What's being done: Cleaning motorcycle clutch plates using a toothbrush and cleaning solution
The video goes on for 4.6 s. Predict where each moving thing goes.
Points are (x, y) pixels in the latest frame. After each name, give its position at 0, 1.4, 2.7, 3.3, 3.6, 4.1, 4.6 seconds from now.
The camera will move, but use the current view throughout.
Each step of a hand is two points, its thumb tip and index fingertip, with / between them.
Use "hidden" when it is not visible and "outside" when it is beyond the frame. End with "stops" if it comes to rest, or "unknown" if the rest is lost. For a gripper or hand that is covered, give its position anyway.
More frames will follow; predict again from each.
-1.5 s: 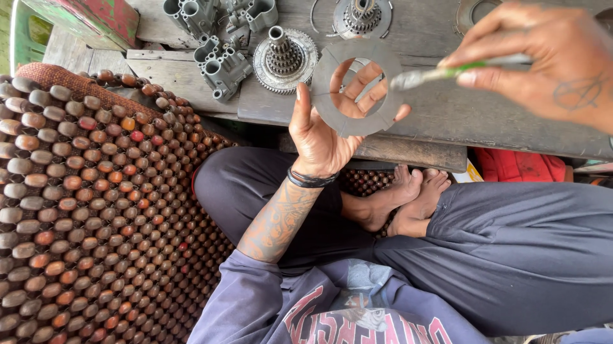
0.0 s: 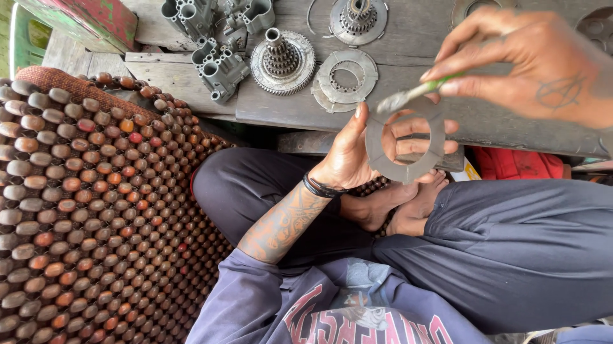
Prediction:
grey ring-shaped clutch plate: (405, 137) (405, 138) (402, 136) (380, 115) (391, 132) (364, 101) (348, 91)
green and white toothbrush: (438, 84) (441, 86) (445, 77) (453, 71) (452, 66) (451, 71) (436, 90)
left hand: (361, 105)/(435, 109) (363, 108)/(437, 101) (351, 104)/(432, 91) (326, 93)/(396, 87) (335, 99)/(400, 106) (308, 82)/(369, 78) (295, 72)/(351, 66)
right hand: (445, 86)/(425, 77) (446, 85)/(433, 73) (450, 77)/(443, 65) (465, 73)/(451, 58) (464, 66)/(453, 53) (457, 70)/(443, 60) (442, 90)/(429, 78)

